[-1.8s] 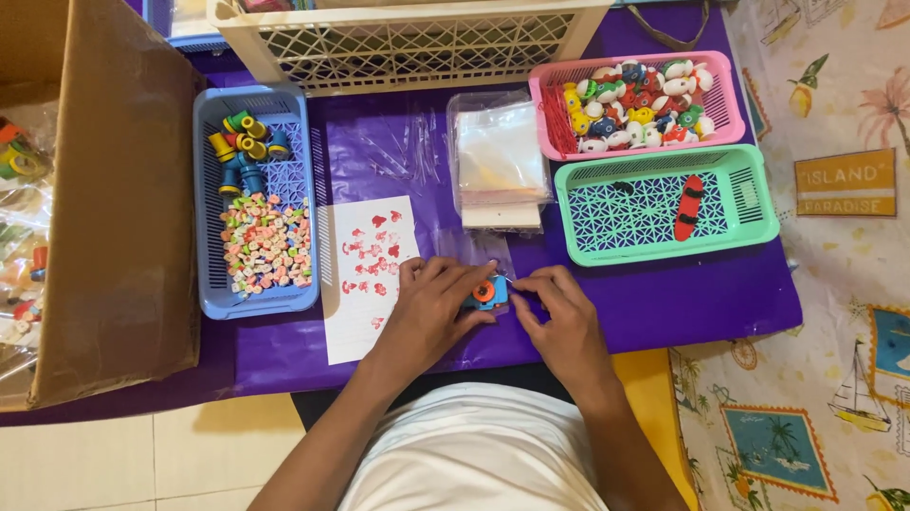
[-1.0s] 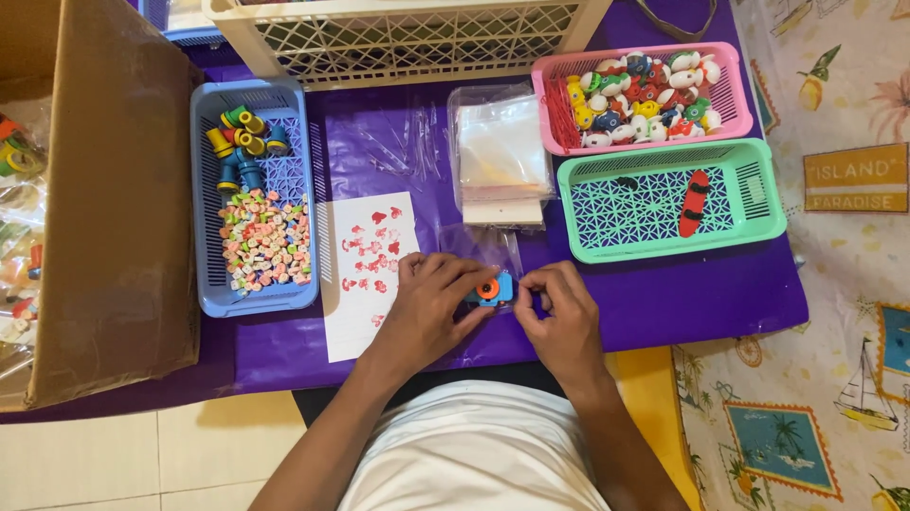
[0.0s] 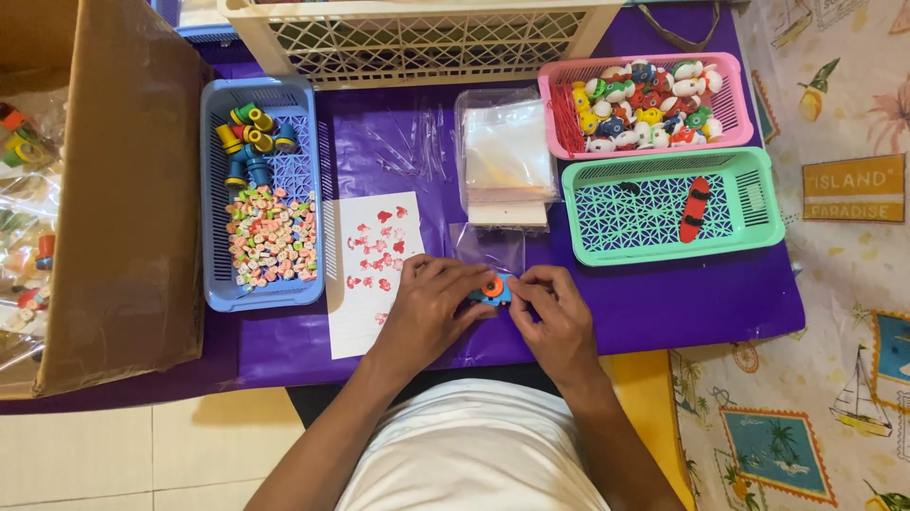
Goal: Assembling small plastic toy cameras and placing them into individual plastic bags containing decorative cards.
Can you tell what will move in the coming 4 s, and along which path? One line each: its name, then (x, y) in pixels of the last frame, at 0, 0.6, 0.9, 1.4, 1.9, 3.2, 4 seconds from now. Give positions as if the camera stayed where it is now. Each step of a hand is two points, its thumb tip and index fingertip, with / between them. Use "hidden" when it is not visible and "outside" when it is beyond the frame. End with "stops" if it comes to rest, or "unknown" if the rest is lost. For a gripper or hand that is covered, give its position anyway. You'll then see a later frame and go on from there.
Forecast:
blue toy camera with orange lens: (492, 288) (490, 284) (486, 282) (491, 280) (490, 287) (475, 302) (471, 298)
small clear plastic bag: (489, 265) (495, 268) (492, 266) (492, 267) (491, 274) (478, 290) (472, 283)
left hand: (495, 310)/(496, 275) (486, 304)/(482, 256) (482, 303)/(473, 246) (470, 300)/(463, 239) (475, 308)/(464, 247) (473, 294)/(473, 278) (456, 276)/(471, 264)

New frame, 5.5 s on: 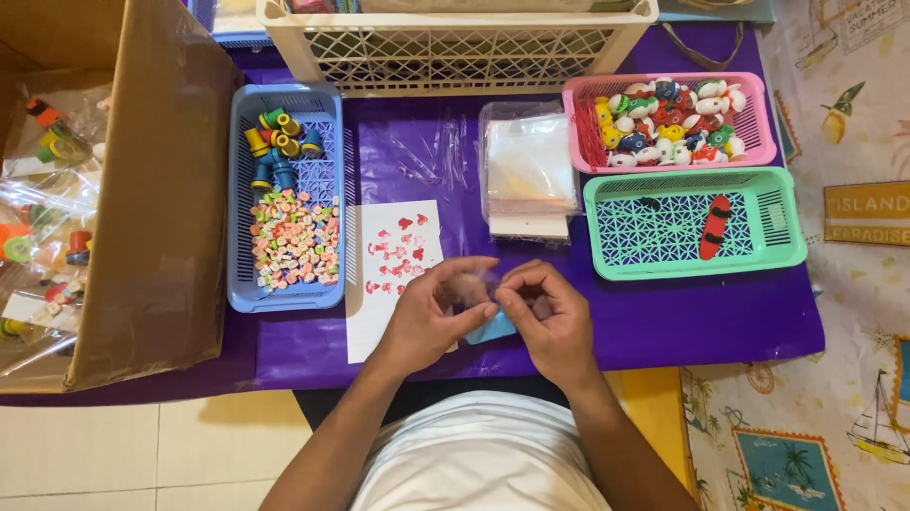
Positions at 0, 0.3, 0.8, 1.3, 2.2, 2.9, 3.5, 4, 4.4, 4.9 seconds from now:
blue toy camera with orange lens: (491, 325) (490, 314) (464, 292) (478, 291) (509, 283) (499, 308) (495, 310) (496, 297) (481, 298) (492, 296)
small clear plastic bag: (485, 302) (491, 296) (464, 274) (472, 272) (506, 272) (499, 289) (496, 291) (497, 281) stops
left hand: (495, 315)/(490, 264) (490, 303)/(486, 286) (460, 269)/(447, 245) (451, 261)/(453, 253) (497, 299)/(449, 227) (493, 305)/(470, 246) (488, 288)/(479, 263) (459, 265)/(460, 255) (466, 270)/(463, 262) (465, 269)/(467, 266)
right hand: (501, 286)/(503, 289) (514, 276)/(517, 281) (510, 297)/(511, 302) (515, 297)/(521, 293) (494, 313)/(489, 320) (535, 282)/(528, 280) (534, 288)/(532, 283) (538, 276)/(538, 287) (524, 280)/(526, 269) (539, 270)/(541, 277)

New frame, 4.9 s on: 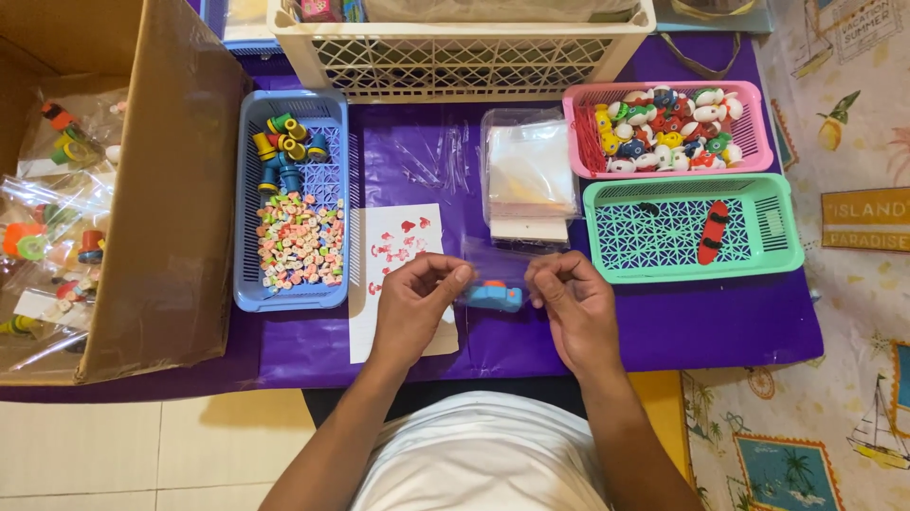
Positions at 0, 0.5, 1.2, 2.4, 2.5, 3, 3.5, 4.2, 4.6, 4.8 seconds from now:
blue toy camera with orange lens: (493, 297) (514, 266) (502, 270) (470, 345) (463, 334) (464, 319) (472, 302) (478, 301) (453, 295) (415, 282)
small clear plastic bag: (496, 281) (521, 288) (516, 300) (497, 326) (491, 322) (484, 307) (488, 280) (485, 296) (463, 285) (425, 264)
thin clear peel-off strip: hidden hidden hidden hidden hidden hidden hidden hidden (470, 267) (443, 237)
left hand: (467, 271)/(469, 268) (489, 288)/(493, 285) (495, 335)/(497, 325) (503, 312)/(492, 281) (496, 294)/(496, 281) (485, 283)/(484, 275) (484, 285)/(489, 274) (482, 292)/(490, 280) (447, 280)/(449, 271) (404, 268)/(406, 260)
right hand: (539, 272)/(541, 279) (557, 285)/(555, 284) (562, 293)/(539, 309) (524, 297)/(520, 287) (518, 290)/(512, 285) (503, 272)/(501, 260) (494, 277)/(486, 265) (494, 274)/(490, 274) (487, 252)/(487, 251) (463, 223)/(463, 224)

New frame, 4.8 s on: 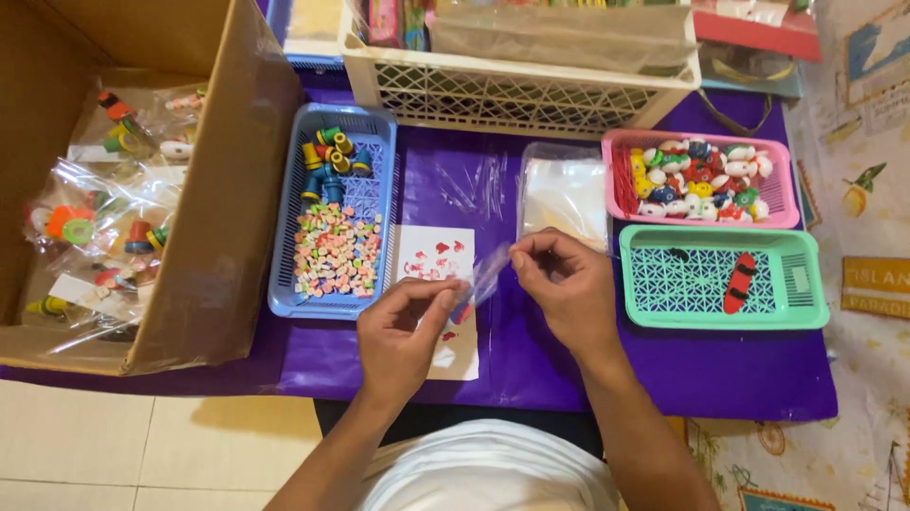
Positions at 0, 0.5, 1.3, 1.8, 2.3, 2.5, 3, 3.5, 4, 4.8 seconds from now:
blue toy camera with orange lens: (462, 305) (442, 302) (444, 315) (450, 316) (456, 320) (456, 320) (458, 323) stops
small clear plastic bag: (473, 288) (439, 283) (439, 292) (447, 294) (452, 298) (453, 299) (456, 300) stops
thin clear peel-off strip: (493, 264) (469, 204) (494, 186) (492, 193) (498, 192) (493, 186) (496, 184) (500, 178) (494, 185) (494, 185)
left hand: (455, 291)/(458, 283) (390, 260)/(399, 249) (405, 271)/(414, 259) (415, 275)/(424, 265) (422, 276)/(431, 268) (422, 276)/(433, 268) (428, 277)/(438, 267) (434, 276)/(444, 268) stops
right hand: (513, 252)/(512, 253) (480, 188)/(480, 187) (502, 150)/(492, 157) (487, 166)/(487, 160) (497, 167)/(506, 161) (507, 163)/(492, 162) (510, 164)/(496, 153) (523, 156)/(507, 145) (511, 173)/(481, 138) (516, 163)/(498, 135)

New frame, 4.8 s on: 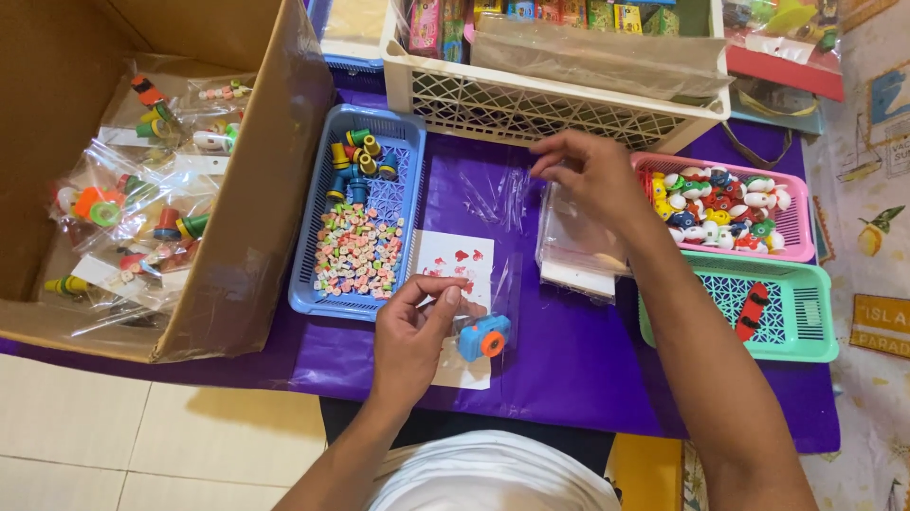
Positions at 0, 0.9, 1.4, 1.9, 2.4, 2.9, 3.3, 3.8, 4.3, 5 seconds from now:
blue toy camera with orange lens: (485, 338) (485, 337) (495, 339) (534, 391) (542, 378) (545, 378) (558, 396) (558, 393) stops
small clear plastic bag: (485, 315) (486, 316) (496, 319) (534, 367) (548, 357) (547, 360) (559, 374) stops
left hand: (463, 290)/(472, 282) (464, 292)/(473, 283) (470, 291)/(479, 282) (517, 326)/(525, 320) (529, 328)/(529, 315) (531, 330)/(534, 315) (545, 348)/(543, 331) (546, 347)/(546, 334) (542, 340)/(538, 328) (536, 335)/(547, 324)
right hand: (543, 179)/(527, 151) (592, 168)/(551, 153) (604, 173)/(580, 149) (574, 351)/(564, 341) (595, 344)/(580, 341) (581, 352)/(581, 336) (591, 367)/(587, 355) (585, 352)/(582, 339) (587, 349)/(588, 334) (594, 345)/(588, 335)

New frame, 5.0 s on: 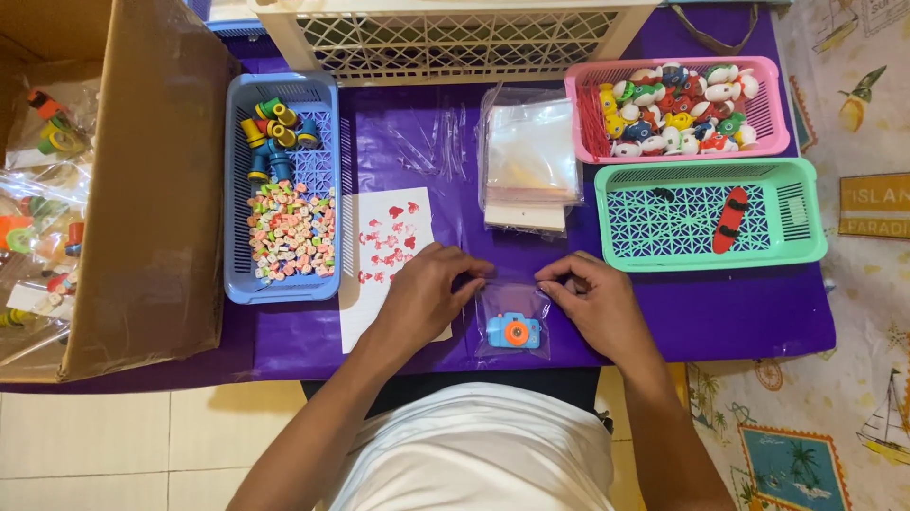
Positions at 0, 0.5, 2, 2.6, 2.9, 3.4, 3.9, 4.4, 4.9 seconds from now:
left hand: (479, 284)/(489, 271) (476, 287)/(486, 284) (484, 299)/(487, 294) (474, 309)/(505, 286) (473, 312)/(506, 288) (483, 318)/(514, 297) (486, 329)/(505, 309) (483, 315)/(499, 309) (519, 373)/(510, 320)
right hand: (546, 284)/(539, 274) (550, 279)/(537, 273) (552, 284)/(540, 276) (570, 277)/(537, 271) (559, 287)/(516, 291) (564, 291)/(527, 294) (579, 292)/(541, 303) (583, 302)/(547, 320) (566, 321)/(525, 326)

